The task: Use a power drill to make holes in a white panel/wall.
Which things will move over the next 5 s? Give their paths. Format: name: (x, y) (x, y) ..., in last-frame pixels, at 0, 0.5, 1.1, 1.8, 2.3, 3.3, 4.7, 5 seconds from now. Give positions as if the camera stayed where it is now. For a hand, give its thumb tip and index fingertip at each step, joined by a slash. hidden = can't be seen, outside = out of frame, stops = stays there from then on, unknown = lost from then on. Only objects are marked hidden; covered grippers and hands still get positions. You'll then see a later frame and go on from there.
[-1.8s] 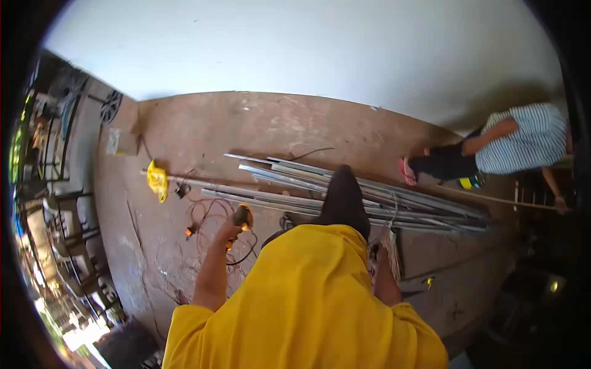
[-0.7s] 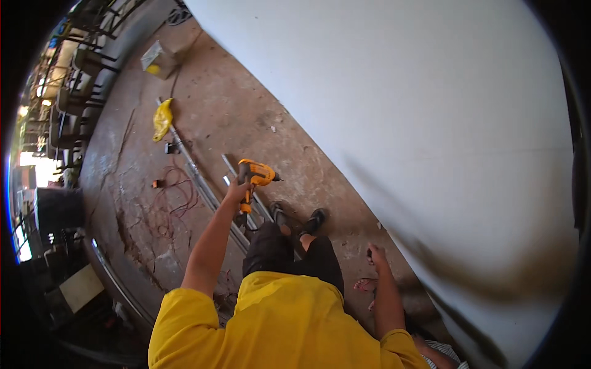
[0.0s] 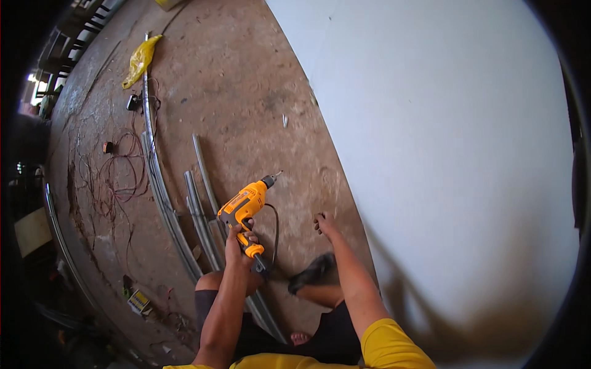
orange corded power drill: (245, 204) (227, 127) (246, 123) (228, 119) (209, 128) (209, 141) (214, 77) (215, 84)
handful of black screws: (318, 224) (305, 180) (310, 183) stops
left hand: (239, 223)/(246, 217) (221, 154)/(230, 143) (252, 136)/(261, 132) (226, 128)/(236, 124) (205, 138)/(216, 134) (204, 158)/(212, 154) (206, 90)/(201, 81) (208, 101)/(203, 93)
right hand: (315, 214)/(314, 217) (312, 181)/(314, 178) (357, 181)/(356, 176) (388, 160)/(387, 156) (373, 149)/(378, 148) (306, 31)/(319, 34) (349, 61)/(348, 51) (339, 67)/(338, 60)

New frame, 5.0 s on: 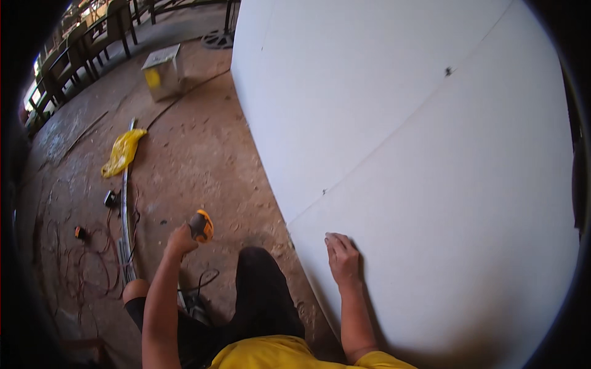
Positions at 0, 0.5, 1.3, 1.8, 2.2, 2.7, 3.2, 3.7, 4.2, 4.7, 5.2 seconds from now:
orange corded power drill: (201, 226) (205, 224) (222, 237) (210, 222) (202, 218) (225, 225) (239, 232) (238, 224) (229, 222) (217, 219) (223, 227)
left hand: (195, 244)/(188, 232) (203, 241)/(195, 227) (211, 250)/(214, 228) (203, 233)/(206, 219) (202, 230)/(200, 225) (213, 237)/(217, 216) (235, 243)/(231, 232) (237, 237)/(229, 225) (222, 235)/(219, 221) (216, 236)/(211, 216) (221, 240)/(213, 224)
right hand: (329, 242)/(329, 236) (335, 207)/(335, 198) (374, 252)/(375, 249) (362, 249)/(362, 246) (356, 262)/(355, 259) (367, 240)/(364, 236) (359, 248)/(357, 242) (361, 243)/(359, 238) (378, 211)/(377, 206) (382, 199)/(380, 193) (409, 135)/(414, 132)

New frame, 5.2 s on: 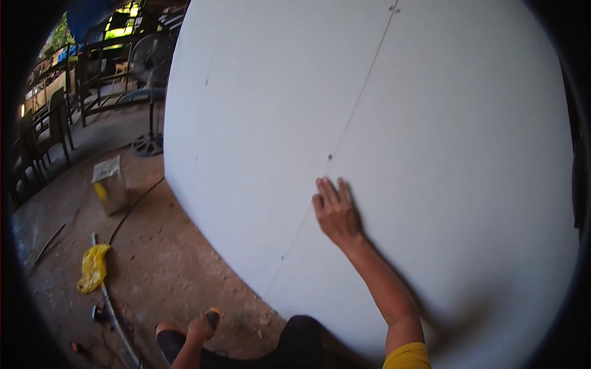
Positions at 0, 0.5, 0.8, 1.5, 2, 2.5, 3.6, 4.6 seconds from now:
orange corded power drill: (212, 317) (215, 314) (212, 312) (189, 281) (194, 282) (200, 277) (195, 303) (247, 326)
single black screw: hidden hidden hidden hidden hidden (333, 211) hidden (303, 288)
left hand: (216, 329)/(203, 318) (215, 326)/(214, 319) (211, 323)/(208, 316) (184, 319)/(171, 288) (188, 330)/(177, 304) (191, 324)/(183, 301) (197, 340)/(183, 331) outside/(194, 331)
right hand: (321, 202)/(323, 198) (326, 202)/(328, 196) (329, 203)/(330, 196) (338, 200)/(337, 198) (340, 202)/(337, 198) (320, 209)/(321, 200) (240, 284)/(236, 284) (301, 283)/(295, 282)

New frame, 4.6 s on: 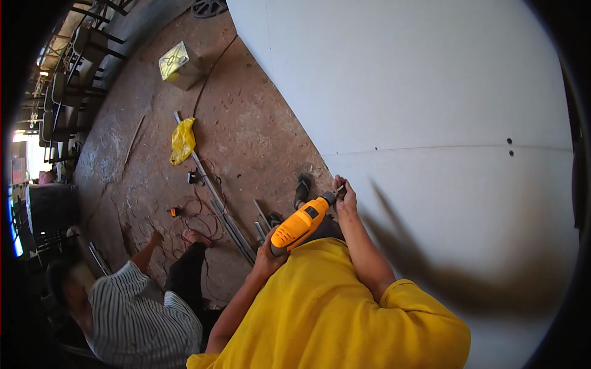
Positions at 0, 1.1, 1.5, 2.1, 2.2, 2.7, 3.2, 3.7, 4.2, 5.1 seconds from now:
orange corded power drill: (302, 223) (305, 207) (308, 205) (307, 203) (306, 202) (303, 199) (299, 198) (303, 197) stops
single black screw: (344, 184) (361, 163) (364, 163) (363, 160) stops
left hand: (289, 252)/(277, 226) (289, 239)/(292, 216) (291, 238)/(296, 221) (292, 235)/(295, 222) (292, 235)/(295, 221) (289, 231)/(291, 218) (287, 232)/(289, 219) (290, 227)/(291, 215) stops
right hand: (345, 179)/(341, 179) (366, 161)/(358, 160) (369, 160)/(362, 157) (368, 154)/(360, 153) (366, 154)/(359, 153) (364, 154)/(357, 153) (360, 153)/(354, 153) (365, 154)/(357, 151) stops

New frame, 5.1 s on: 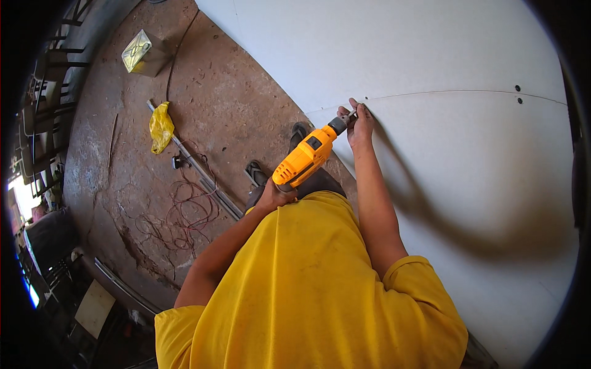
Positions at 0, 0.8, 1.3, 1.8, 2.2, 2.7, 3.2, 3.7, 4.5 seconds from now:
right hand: (361, 104)/(352, 100) (361, 102)/(354, 103) (361, 102)/(352, 102) (368, 106)/(357, 101) (364, 108)/(352, 105) (325, 122)/(324, 126) (330, 115)/(331, 120) stops

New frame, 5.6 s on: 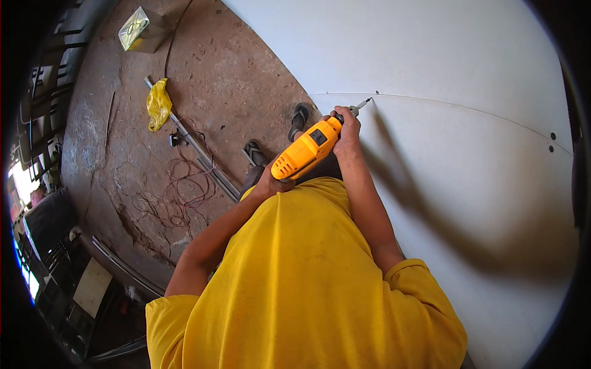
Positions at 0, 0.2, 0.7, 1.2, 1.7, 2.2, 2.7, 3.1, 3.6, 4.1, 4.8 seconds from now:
orange corded power drill: (308, 149) (309, 148) (309, 149) (310, 148) (311, 148) (309, 147) (306, 149) (308, 148) (305, 151) (284, 148) (245, 131)
left hand: (297, 180)/(297, 162) (297, 180)/(296, 161) (297, 179)/(297, 158) (300, 181)/(299, 154) (301, 186)/(294, 142) (299, 179)/(298, 150) (299, 179)/(298, 150) (301, 177)/(300, 149) (296, 187)/(297, 159) (275, 181)/(273, 160) (235, 163)/(231, 149)
right hand: (337, 107)/(337, 111) (338, 107)/(338, 111) (338, 106)/(338, 111) (338, 106)/(340, 110) (337, 106)/(341, 109) (338, 106)/(341, 111) (328, 113)/(329, 117) (331, 111)/(333, 114) (328, 114)/(331, 117) (310, 109)/(310, 113) (344, 80)/(352, 81)

